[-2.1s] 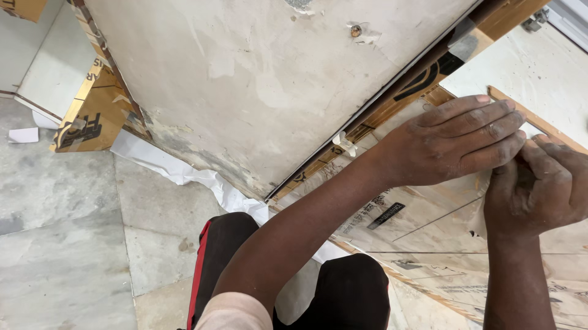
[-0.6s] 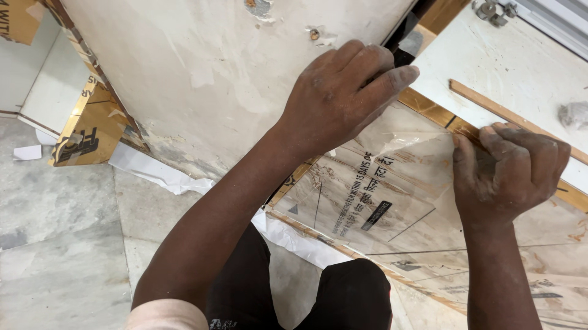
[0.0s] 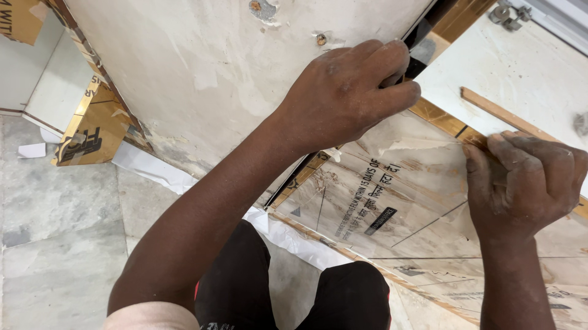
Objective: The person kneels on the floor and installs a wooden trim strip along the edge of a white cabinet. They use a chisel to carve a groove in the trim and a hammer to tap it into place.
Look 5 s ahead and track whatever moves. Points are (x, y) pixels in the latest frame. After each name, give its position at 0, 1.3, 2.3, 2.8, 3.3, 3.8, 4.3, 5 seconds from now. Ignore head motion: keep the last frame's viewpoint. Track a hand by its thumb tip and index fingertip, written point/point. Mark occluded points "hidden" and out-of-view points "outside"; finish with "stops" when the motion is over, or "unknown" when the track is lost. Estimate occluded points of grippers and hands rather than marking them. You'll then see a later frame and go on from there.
long gold edge trim strip: (467, 135) (443, 129) (447, 137) (453, 137) (570, 199) (569, 205) outside (578, 218)
left hand: (400, 91)/(403, 91) (415, 178)/(417, 133) (397, 160)/(424, 120) (442, 195)/(444, 136) (446, 201)/(439, 142) (428, 193)/(437, 140) (422, 190)/(435, 140) (420, 191)/(432, 140)
right hand: (470, 155)/(491, 155) (449, 142)/(469, 146) (447, 145)/(465, 145) (453, 141)/(472, 144) (456, 137)/(474, 141) (453, 141)/(473, 146) (514, 187)/(541, 186) (524, 200)/(556, 197)

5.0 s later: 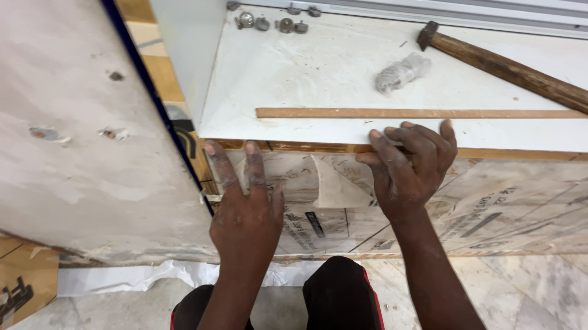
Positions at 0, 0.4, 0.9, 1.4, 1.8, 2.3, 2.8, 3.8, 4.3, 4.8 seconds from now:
long gold edge trim strip: (390, 149) (420, 152) (442, 149) (365, 139) (348, 137) (349, 138) (349, 141) (358, 139) (439, 150) (525, 156)
left hand: (281, 186)/(249, 145) (283, 182)/(245, 140) (275, 184)/(236, 140) (274, 171)/(240, 137) (268, 171)/(237, 136) (266, 168)/(237, 134) (293, 173)/(249, 135) (330, 140)/(223, 129) (309, 152)/(220, 150) (283, 169)/(220, 161)
right hand: (356, 152)/(372, 139) (425, 157)/(544, 149) (487, 147)/(586, 156) (376, 148)/(393, 130) (370, 140)/(379, 129) (377, 141)/(385, 132) (370, 140)/(377, 132) (358, 136)/(368, 130) (442, 154)/(540, 135) (560, 152)/outside

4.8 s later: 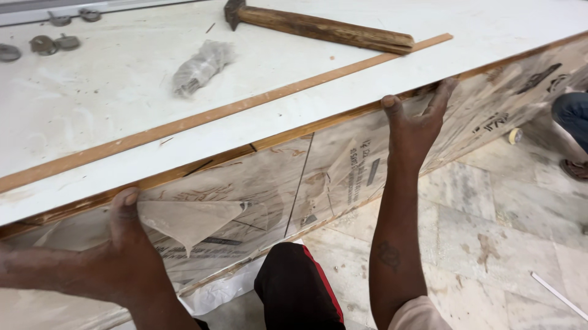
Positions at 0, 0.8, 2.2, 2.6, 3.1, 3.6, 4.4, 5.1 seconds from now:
long gold edge trim strip: (349, 116) (354, 111) (346, 115) (333, 119) (324, 121) (300, 129) (233, 148) (185, 164)
left hand: (127, 215)/(3, 255) (134, 206)/(35, 230) (133, 210)/(3, 242) (134, 209)/(4, 264) (128, 207)/outside (135, 198)/outside (124, 192)/outside (118, 196)/outside
right hand: (380, 99)/(452, 79) (422, 89)/(486, 66) (422, 85)/(478, 66) (418, 87)/(467, 71) (295, 132)/(381, 99) (242, 149)/(339, 113) (275, 144)/(342, 123) (247, 149)/(291, 115)

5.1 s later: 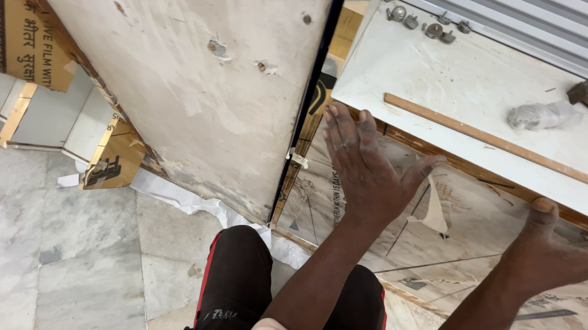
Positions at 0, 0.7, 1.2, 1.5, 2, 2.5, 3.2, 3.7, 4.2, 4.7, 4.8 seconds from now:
long gold edge trim strip: (492, 179) (503, 184) (529, 200) (520, 188) (508, 189) (506, 186) (503, 181) (502, 187) outside outside outside
left hand: (441, 161)/(364, 115) (437, 159)/(364, 116) (463, 179)/(471, 171) (456, 164)/(467, 140) (461, 181)/(484, 139) (451, 161)/(478, 139) (453, 160)/(475, 137) (447, 163)/(473, 142) (459, 165)/(474, 141) (460, 162)/(466, 140) (457, 158)/(465, 139)
right hand: (534, 208)/outside (542, 220)/outside (537, 226)/outside (548, 222)/outside (568, 225)/outside (579, 224)/(581, 218) (576, 224)/(581, 219) unknown

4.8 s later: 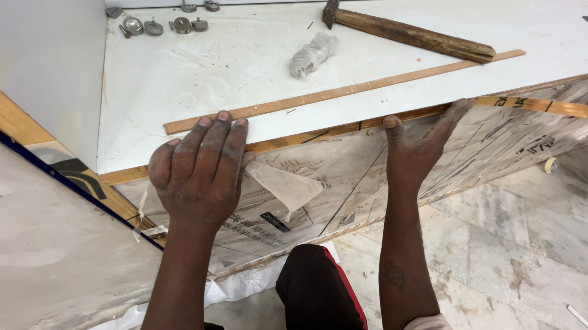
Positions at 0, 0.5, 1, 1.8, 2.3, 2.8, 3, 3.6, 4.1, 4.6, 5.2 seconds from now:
long gold edge trim strip: (400, 117) (396, 117) (394, 117) (363, 121) (338, 123) (349, 144) (341, 167) (341, 209) (258, 171) (313, 251) (281, 239)
left hand: (245, 144)/(239, 124) (246, 146)/(237, 124) (244, 144)/(236, 123) (250, 143)/(238, 118) (245, 142)/(230, 116) (238, 140)/(222, 112) (229, 138)/(219, 112) (229, 151)/(212, 114) (223, 161)/(202, 115) (238, 140)/(215, 140) (166, 131)/(166, 101)
right hand: (387, 120)/(464, 103) (417, 116)/(474, 101) (416, 117)/(471, 104) (397, 121)/(437, 106) (354, 119)/(348, 104) (263, 138)/(269, 120) (236, 135)/(238, 125) (246, 139)/(251, 145) (244, 155)/(248, 157) (248, 170)/(245, 144) (249, 181)/(264, 177)

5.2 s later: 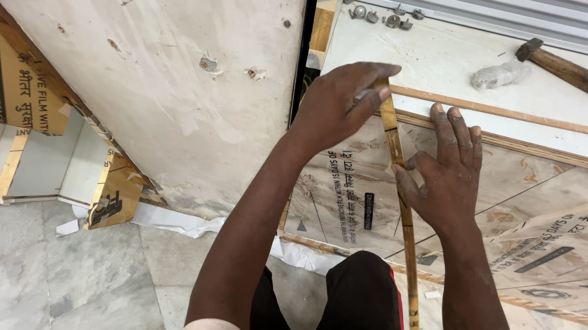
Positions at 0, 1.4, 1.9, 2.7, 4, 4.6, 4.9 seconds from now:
wooden strip with one blue face: (496, 111) (496, 111) (496, 111) (496, 111) (549, 115) (531, 107) (523, 87)
left hand: (386, 95)/(395, 77) (390, 140)/(393, 107) (396, 143)/(395, 113) (399, 147)/(398, 119) (387, 141)/(394, 109) (388, 138)/(388, 109) (387, 136)/(390, 107)
right hand: (398, 168)/(413, 171) (402, 136)/(432, 124) (409, 135)/(431, 126) (407, 138)/(434, 131) (482, 105)/(478, 97) (507, 105)/(512, 102) (514, 95)/(517, 92)

